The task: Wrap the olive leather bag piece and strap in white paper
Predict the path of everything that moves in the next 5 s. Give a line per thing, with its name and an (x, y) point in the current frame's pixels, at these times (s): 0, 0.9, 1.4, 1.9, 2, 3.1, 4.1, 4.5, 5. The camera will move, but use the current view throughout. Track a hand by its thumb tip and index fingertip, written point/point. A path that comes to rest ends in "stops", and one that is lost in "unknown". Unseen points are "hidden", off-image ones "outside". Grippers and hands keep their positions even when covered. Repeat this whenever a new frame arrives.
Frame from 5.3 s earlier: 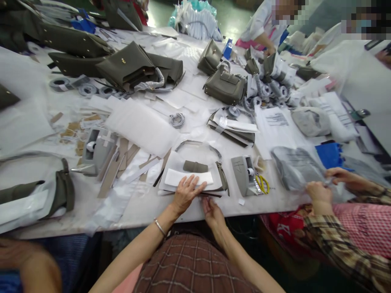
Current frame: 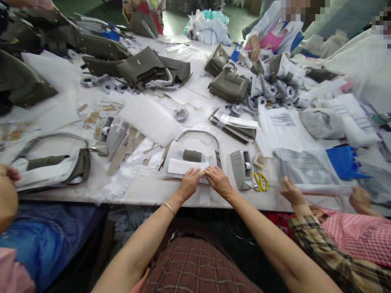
white paper strip: (205, 166) (210, 191) (209, 189) (210, 176) (209, 176) (211, 166) (212, 165) (216, 168) (223, 174)
right hand: (207, 175)/(203, 171) (203, 193)/(204, 198) (203, 198)/(206, 208) (205, 180)/(206, 188) (203, 181)/(205, 190) (208, 177)/(205, 175) (207, 168)/(207, 170) (220, 164)/(218, 166) (253, 177)/(250, 179)

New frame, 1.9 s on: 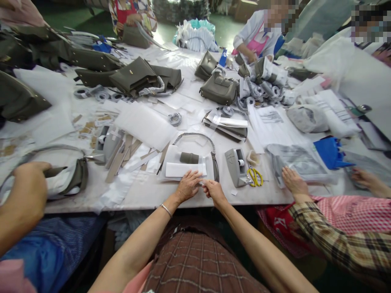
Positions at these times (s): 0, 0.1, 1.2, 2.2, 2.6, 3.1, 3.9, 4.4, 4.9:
white paper strip: (202, 173) (201, 173) (205, 165) (206, 163) (210, 166) (217, 172) (212, 173) (200, 174) (195, 175)
left hand: (199, 185)/(203, 181) (199, 185)/(203, 181) (200, 175)/(199, 177) (199, 182)/(204, 178) stops
right hand: (202, 180)/(203, 188) (200, 181)/(202, 189) (204, 177)/(202, 175) (203, 168)/(204, 170) (215, 164)/(213, 165) (247, 173)/(245, 175) (254, 197)/(257, 200) (204, 172)/(203, 172) (200, 171)/(201, 169)

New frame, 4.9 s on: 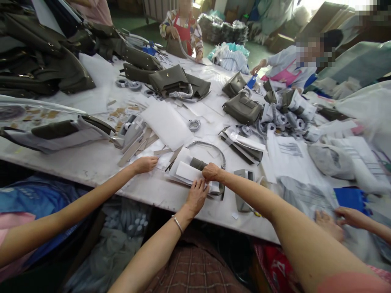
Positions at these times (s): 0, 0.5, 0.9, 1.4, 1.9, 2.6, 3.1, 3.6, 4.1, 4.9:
olive handbag with white padding: (195, 169) (195, 169) (195, 169) (197, 171) (207, 176) (206, 175) (206, 173) (206, 173) (205, 172) (210, 172)
white paper strip: (208, 183) (211, 177) (209, 172) (207, 165) stops
white paper strip: hidden hidden hidden hidden hidden (161, 159) (183, 187) (178, 193) (202, 187) (189, 200)
left hand: (204, 192)/(209, 185) (204, 192)/(209, 187) (205, 194)/(209, 186) (181, 175)/(182, 166) (167, 169)/(167, 171) (158, 160)/(156, 164) (182, 199)/(182, 199) (182, 229)/(179, 232) (183, 179)/(180, 175) (197, 172)/(193, 172)
right hand: (206, 182)/(207, 180) (209, 167)/(210, 161) (206, 174)/(209, 165) (200, 186)/(202, 174) (194, 189)/(194, 176) (196, 190)/(195, 175) (186, 176)/(187, 183) (169, 180)/(171, 184) (215, 183)/(210, 181) (190, 199)/(186, 204)

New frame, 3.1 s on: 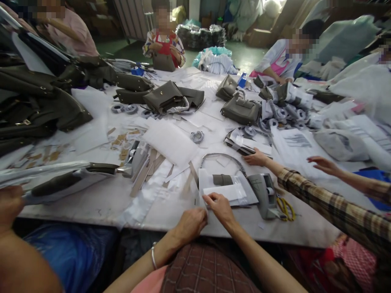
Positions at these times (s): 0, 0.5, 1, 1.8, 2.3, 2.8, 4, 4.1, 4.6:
olive handbag with white padding: (224, 187) (224, 187) (222, 187) (226, 184) (221, 168) (221, 185) stops
white paper strip: (203, 207) (201, 216) (222, 204) (211, 218) hidden hidden (211, 170) (209, 174) (210, 186)
left hand: (205, 221)/(204, 221) (214, 258)/(211, 261) (200, 198)/(197, 194) (213, 188)/(209, 187) unknown
right hand: (204, 195)/(206, 202) (188, 205)/(191, 207) (237, 199)/(229, 196) (212, 217)/(209, 223) (252, 149)/(250, 164) (238, 214)/(235, 211) (218, 166)/(215, 165) (214, 171)/(211, 170) (212, 201)/(210, 188)

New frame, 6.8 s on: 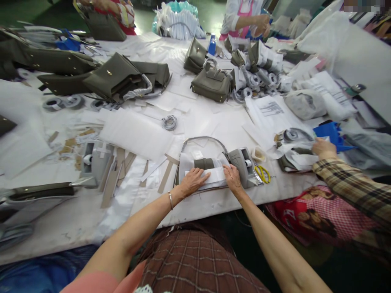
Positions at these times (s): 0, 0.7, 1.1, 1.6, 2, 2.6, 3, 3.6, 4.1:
left hand: (205, 183)/(211, 174) (196, 188)/(197, 176) (188, 190)/(188, 189) (188, 188)/(192, 184) (186, 188)/(192, 184) stops
right hand: (225, 169)/(222, 166) (198, 186)/(198, 172) (196, 190)/(195, 176) (196, 190)/(194, 179) (194, 195)/(193, 180) (196, 189)/(195, 180) (194, 191)/(196, 193) (188, 201)/(189, 193) (189, 195)/(186, 191)

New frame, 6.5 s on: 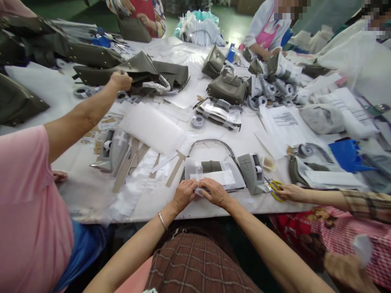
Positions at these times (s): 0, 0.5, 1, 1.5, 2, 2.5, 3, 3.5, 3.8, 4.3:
white paper strip: (199, 186) (197, 184) (198, 191) (199, 201) (197, 184) (199, 185) (199, 187) (199, 183) stops
left hand: (196, 190)/(200, 186) (195, 192)/(198, 184) (192, 191)/(200, 187) (193, 192)/(202, 189) (199, 193)/(200, 186) (197, 189)/(199, 187) (196, 190)/(200, 192) (196, 181)/(195, 184) (196, 185)/(197, 183) (197, 193)/(201, 191)
right hand: (201, 192)/(198, 188) (200, 193)/(195, 190) (202, 206)/(198, 207) (201, 216)/(200, 222) (198, 180)/(198, 184) (202, 189)/(203, 189) (202, 192)/(202, 193) (199, 186)/(200, 183) (199, 180)/(201, 181) (199, 180)/(201, 181)

